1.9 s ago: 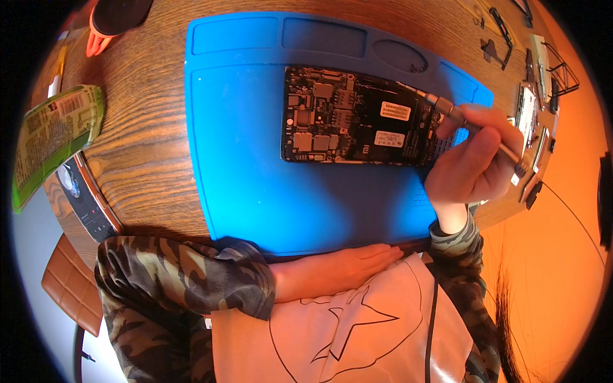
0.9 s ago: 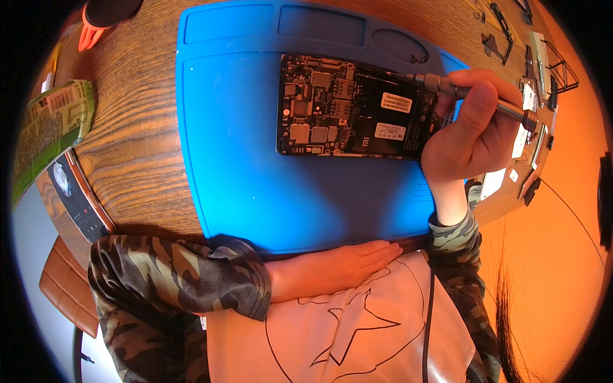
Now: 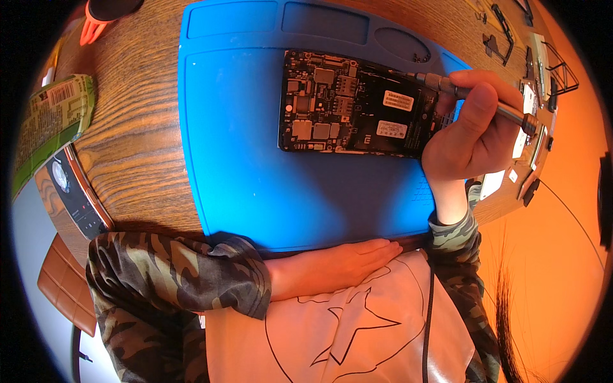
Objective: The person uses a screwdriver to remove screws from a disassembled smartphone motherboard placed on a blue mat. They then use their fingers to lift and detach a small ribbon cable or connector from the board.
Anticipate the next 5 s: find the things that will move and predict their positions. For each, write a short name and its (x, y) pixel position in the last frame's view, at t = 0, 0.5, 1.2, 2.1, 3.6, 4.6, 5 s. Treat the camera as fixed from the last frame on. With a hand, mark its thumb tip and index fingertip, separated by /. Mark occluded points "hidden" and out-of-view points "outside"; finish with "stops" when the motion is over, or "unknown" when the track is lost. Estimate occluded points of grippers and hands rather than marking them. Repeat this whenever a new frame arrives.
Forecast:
metal precision screwdriver: (466, 93) (472, 103) (475, 106) (481, 99) (485, 82) (483, 68) (484, 83)
right hand: (489, 90)/(459, 70) (492, 102)/(465, 78) (495, 107)/(471, 81) (469, 78)/(461, 66) (493, 67)/(505, 55) (490, 81)/(499, 56) (499, 73)/(507, 62)

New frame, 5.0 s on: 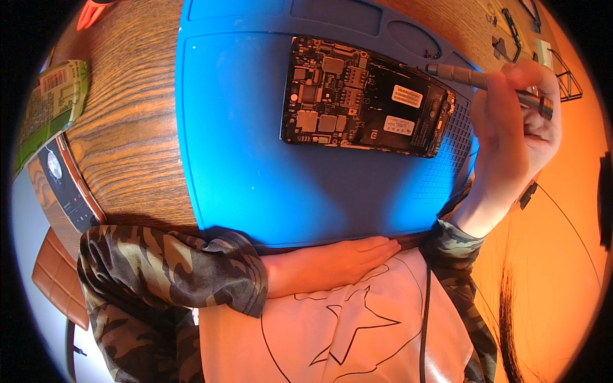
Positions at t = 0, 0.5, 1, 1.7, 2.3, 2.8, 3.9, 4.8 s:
metal precision screwdriver: (484, 81) (482, 69) (479, 69) (479, 65) (484, 72) (468, 51) (466, 25) (460, 55)
left hand: (355, 264)/(393, 248) (352, 264)/(392, 248) (353, 263)/(391, 247) (354, 260)/(395, 246) (349, 256)/(391, 246) (343, 252)/(387, 243) (344, 251)/(383, 240) (346, 250)/(383, 237)
right hand: (499, 72)/(509, 61) (506, 85)/(506, 68) (487, 72)/(502, 59) (499, 64)/(505, 46) (485, 53)/(487, 47) (450, 29)/(476, 59) (442, 17)/(454, 28) (438, 22)/(458, 47)

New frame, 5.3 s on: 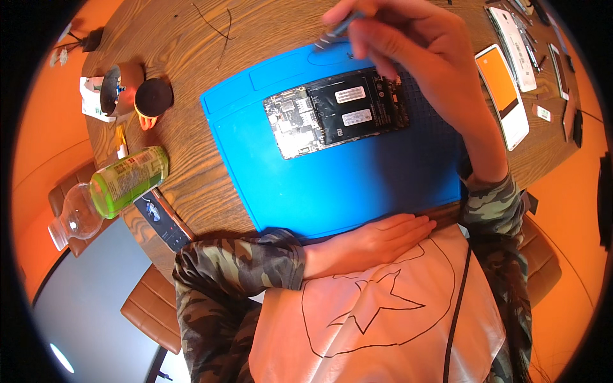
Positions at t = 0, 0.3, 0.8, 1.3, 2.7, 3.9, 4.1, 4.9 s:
metal precision screwdriver: (341, 27) (360, 38) (360, 37) (359, 38) (299, 44) (335, 54) (334, 51) (325, 56)
right hand: (355, 27)/(343, 30) (361, 24)/(358, 26) (363, 23)/(357, 26) (360, 28)/(356, 29) (294, 63)/(310, 55) (339, 62)/(334, 52) (331, 59)/(331, 48) (315, 67)/(325, 51)

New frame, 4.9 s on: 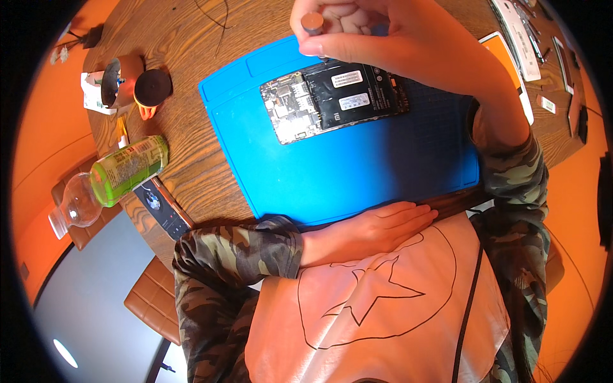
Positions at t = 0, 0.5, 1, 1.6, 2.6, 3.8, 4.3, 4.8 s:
metal precision screwdriver: (317, 36) (325, 32) (325, 28) (361, 24) (336, 32) (341, 35) (335, 37) (326, 31)
right hand: (307, 47)/(317, 31) (308, 43)/(339, 24) (324, 36)/(340, 34) (358, 2)/(359, 18) (319, 39)/(335, 25) (351, 40)/(348, 31) (327, 49)/(351, 40) (311, 36)/(323, 24)

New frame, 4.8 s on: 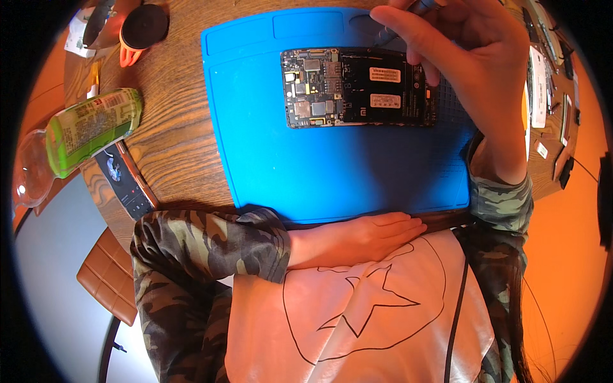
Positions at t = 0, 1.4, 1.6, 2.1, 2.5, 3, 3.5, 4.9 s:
metal precision screwdriver: (404, 18) (469, 34) (466, 35) (476, 53) (468, 55) (471, 58) (472, 57) (475, 45)
right hand: (383, 15)/(405, 10) (480, 32)/(472, 22) (477, 33)/(469, 24) (497, 50)/(482, 41) (490, 47)/(477, 41) (494, 50)/(478, 45) (497, 50)/(479, 43) (504, 50)/(486, 37)

